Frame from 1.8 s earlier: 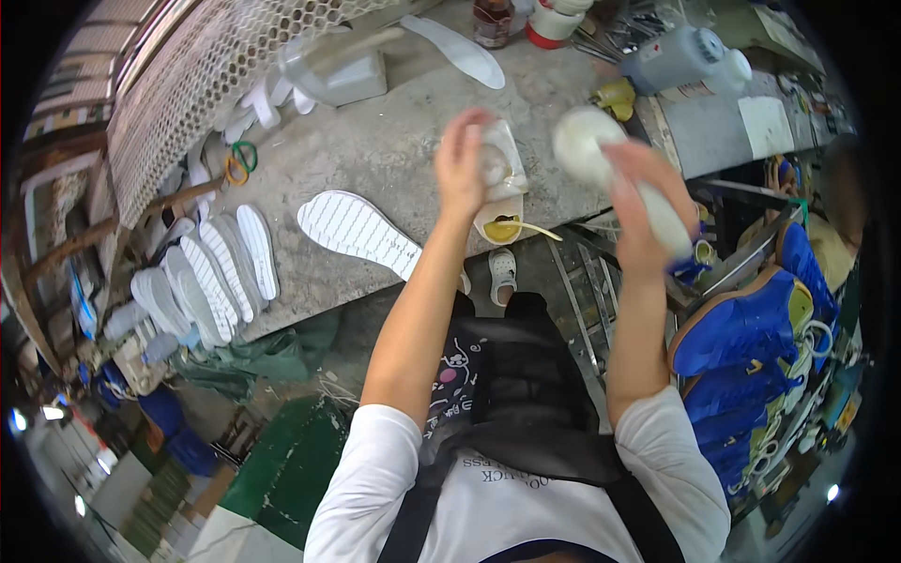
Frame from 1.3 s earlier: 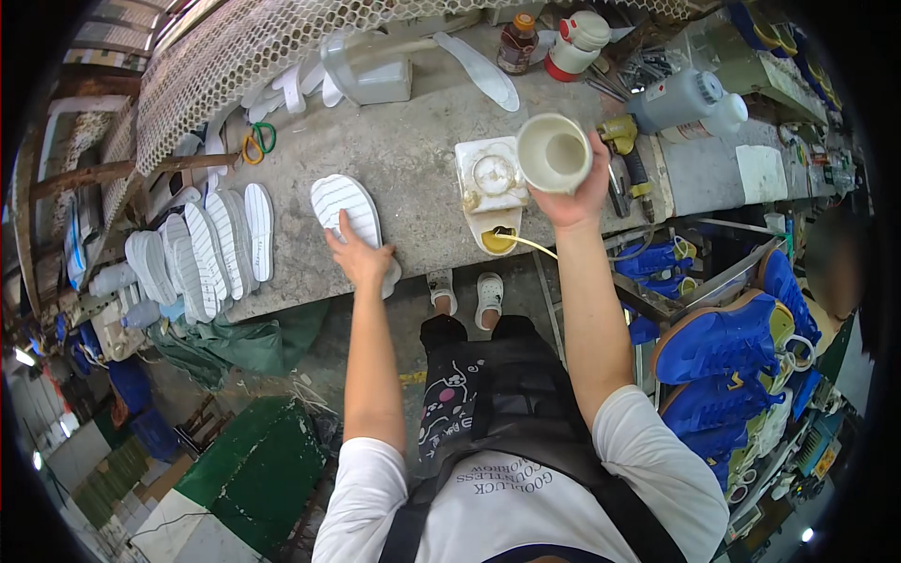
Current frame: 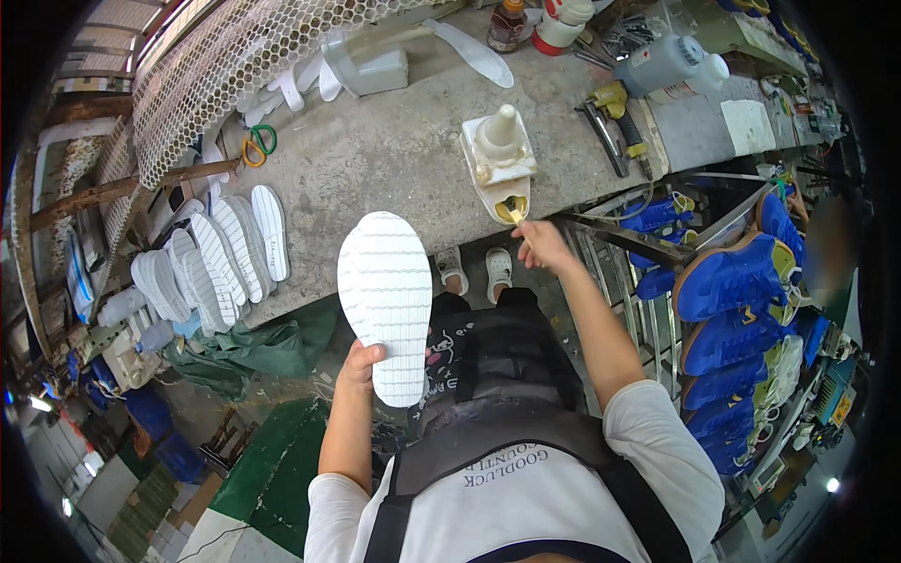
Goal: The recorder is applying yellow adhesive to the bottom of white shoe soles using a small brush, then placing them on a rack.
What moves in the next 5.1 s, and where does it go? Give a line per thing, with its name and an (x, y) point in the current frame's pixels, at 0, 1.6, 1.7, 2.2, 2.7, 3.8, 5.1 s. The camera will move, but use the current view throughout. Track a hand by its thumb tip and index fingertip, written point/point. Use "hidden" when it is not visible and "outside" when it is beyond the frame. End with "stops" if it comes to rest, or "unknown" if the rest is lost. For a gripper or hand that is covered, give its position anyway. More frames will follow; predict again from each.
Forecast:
small yellow glue brush: (518, 218) (384, 330) (390, 437) (275, 357) (255, 388) hidden (343, 334)
stack of white striped soles: (387, 303) (341, 342) (298, 339) (281, 381) (240, 380) (391, 113) (269, 330)
left hand: (384, 352)/(409, 312) (346, 373)/(364, 328) (294, 351)/(309, 310) (294, 433)/(297, 380) (239, 401)/(250, 362) (383, 165)/(420, 124) (263, 340)/(282, 303)
right hand: (522, 223)/(518, 243) (407, 333)/(419, 317) (380, 401)/(390, 383) (276, 349)/(289, 330) (264, 390)/(273, 369) unknown

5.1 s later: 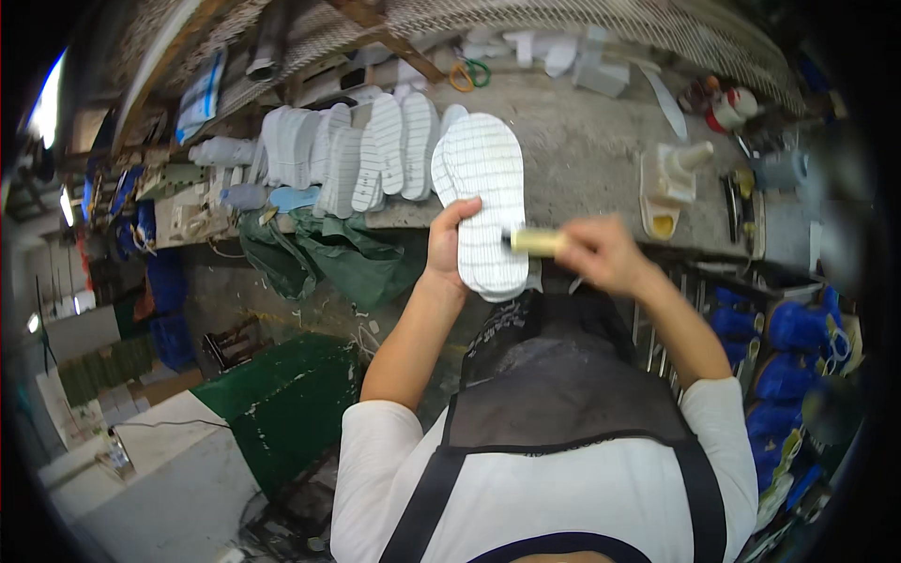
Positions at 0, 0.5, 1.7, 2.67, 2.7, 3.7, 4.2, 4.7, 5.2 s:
small yellow glue brush: (538, 242) (502, 180) (762, 126) hidden hidden (643, 238) (555, 322) (513, 230) (460, 182)
stack of white striped soles: (483, 201) (464, 291) outside (578, 109) (570, 113) (530, 256) (524, 195) (465, 263) (444, 247)
left hand: (474, 205)/(504, 187) (456, 332)/(461, 285) (707, 43)/(702, 26) (510, 173)/(540, 172) (507, 179)/(538, 176) (522, 284)/(531, 272) (524, 200)/(542, 188) (451, 307)/(474, 264) (439, 293)/(451, 255)
right hand: (545, 318)/(548, 309) (526, 186)/(539, 191) (730, 158)/(763, 128) outside (359, 6)/outside (651, 249)/(652, 259) (590, 301)/(590, 293) (540, 194)/(546, 192) (491, 183)/(512, 171)

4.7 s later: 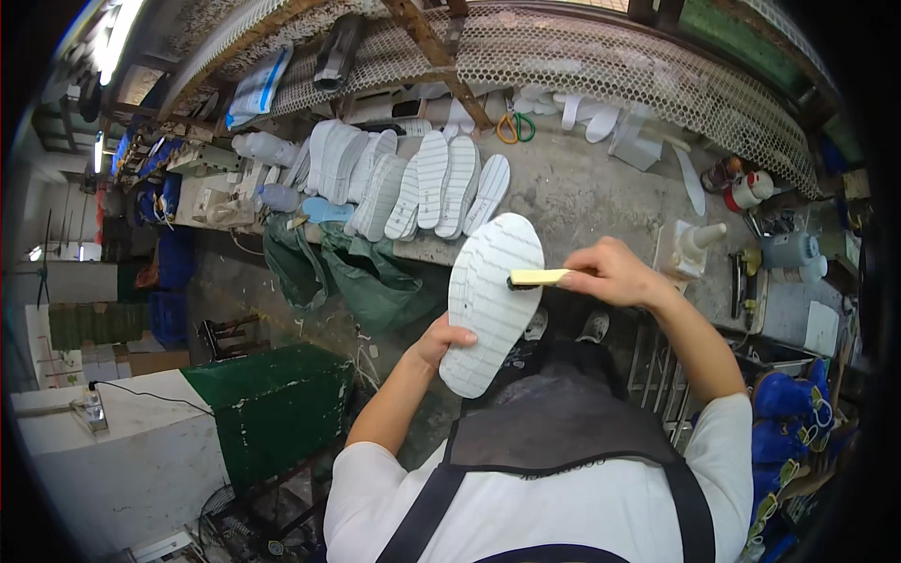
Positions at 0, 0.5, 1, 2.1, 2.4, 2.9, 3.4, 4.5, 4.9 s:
small yellow glue brush: (541, 277) (503, 224) (653, 238) (663, 303) (643, 312) (549, 277) (527, 261) (691, 212) hidden
stack of white striped soles: (491, 300) (474, 281) (600, 171) (585, 307) (563, 305) (515, 253) (484, 304) (621, 114) (706, 176)
left hand: (471, 339)/(498, 303) (463, 323)/(478, 290) (620, 193)/(614, 175) (578, 328)/(581, 320) (556, 326)/(559, 313) (510, 249)/(534, 243) (460, 336)/(490, 305) (651, 158)/(646, 132) (705, 193)/(707, 187)
right hand: (572, 248)/(576, 246) (531, 230)/(551, 223) (633, 281)/(661, 250) (666, 318)/(666, 326) (656, 319)/(649, 334) (567, 297)/(573, 296) (551, 264)/(558, 271) (666, 255)/(696, 222) unknown

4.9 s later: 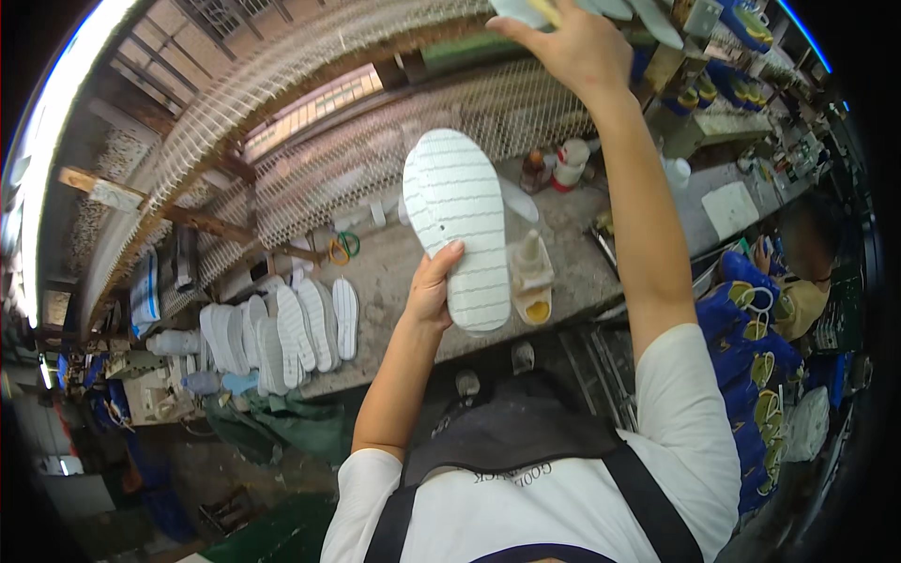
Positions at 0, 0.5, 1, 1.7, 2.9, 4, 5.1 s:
small yellow glue brush: (545, 10) (541, 316) (449, 297) (386, 365) (458, 129) (518, 338) (322, 415)
stack of white striped soles: (459, 225) (447, 391) (425, 376) (366, 425) (351, 126) (462, 379) (331, 444)
white striped sole: (521, 11) hidden hidden (483, 5) stops
left hand: (458, 245)/(472, 229) (439, 400)/(455, 394) (418, 394)/(434, 372) (357, 457)/(375, 420) (380, 156)/(385, 131) (465, 390)/(466, 383) (329, 479)/(338, 447)
right hand: (499, 32)/(552, 20) (549, 325)/(555, 328) (469, 310)/(475, 310) (408, 366)/(414, 362) (455, 178)/(479, 135) (537, 344)/(535, 356) (334, 412)/(352, 397)

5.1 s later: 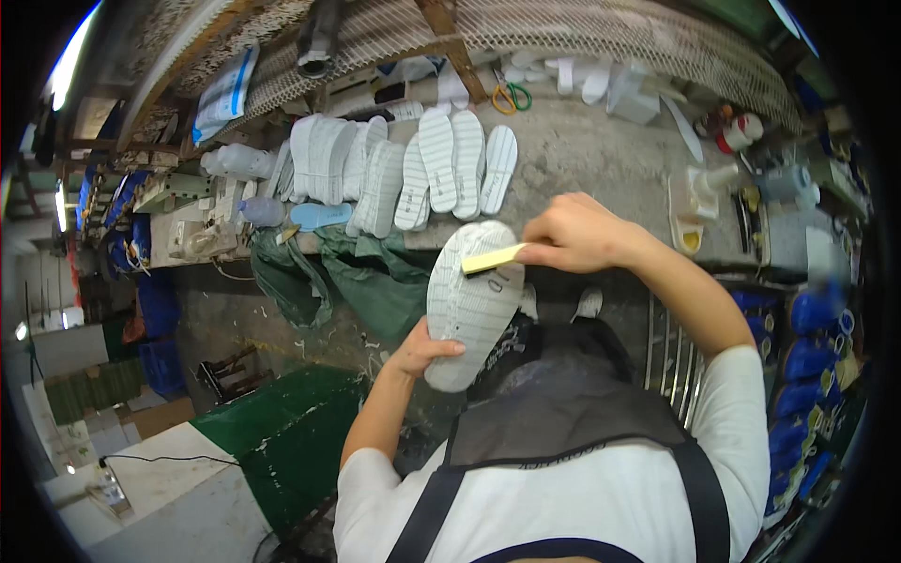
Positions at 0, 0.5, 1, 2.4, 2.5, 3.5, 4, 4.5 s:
small yellow glue brush: (493, 259) (554, 313) (769, 139) (646, 199) (635, 218) (556, 182) (541, 319) (684, 52)
stack of white striped soles: (474, 303) (533, 201) (680, 40) (608, 265) (601, 261) (505, 288) (511, 181) outside
left hand: (461, 351)/(475, 310) (530, 192)/(547, 184) (712, 74)/(696, 58) (603, 281)/(606, 268) (596, 271)/(601, 258) (502, 335)/(511, 295) (504, 169)/(522, 159) (599, 14)/(597, 4)
right hand: (523, 258)/(539, 248) (579, 325)/(595, 316) (744, 171)/(759, 145) (663, 237)/(664, 240) (654, 252)/(656, 253) (590, 198)/(606, 196) (572, 307)/(582, 291) (662, 87)/(688, 67)

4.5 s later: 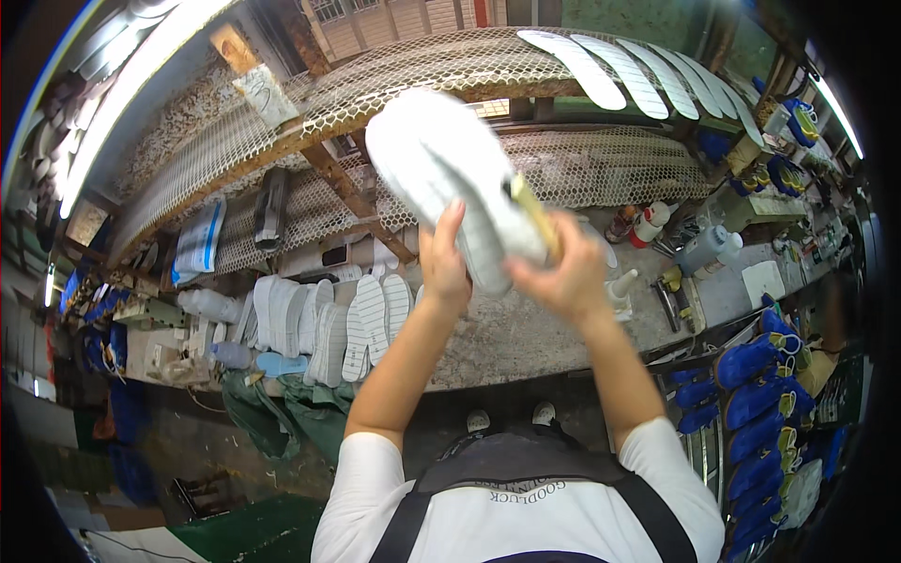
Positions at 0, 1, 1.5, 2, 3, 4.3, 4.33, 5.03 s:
small yellow glue brush: (532, 211) (573, 308) (561, 312) (566, 304) (581, 310) (622, 344) (617, 353) (586, 336)
stack of white striped soles: (439, 183) (544, 367) (545, 368) (539, 361) (552, 357) (549, 402) (551, 404) (550, 391)
white striped sole: (472, 166) (511, 69) (511, 69) (511, 69) (511, 69) hidden hidden hidden
left hand: (455, 206)/(462, 188) (505, 443)/(498, 400) (424, 463)/(420, 454) outside outside (547, 414)/(562, 404) (540, 419)/(560, 407) (549, 405)/(546, 396)
right hand: (510, 255)/(540, 221) (550, 323)/(532, 319) (548, 323)/(524, 330) (549, 314)/(525, 316) (567, 323)/(540, 323) (626, 352)/(625, 354) (625, 357)/(625, 362) (608, 341)/(604, 341)

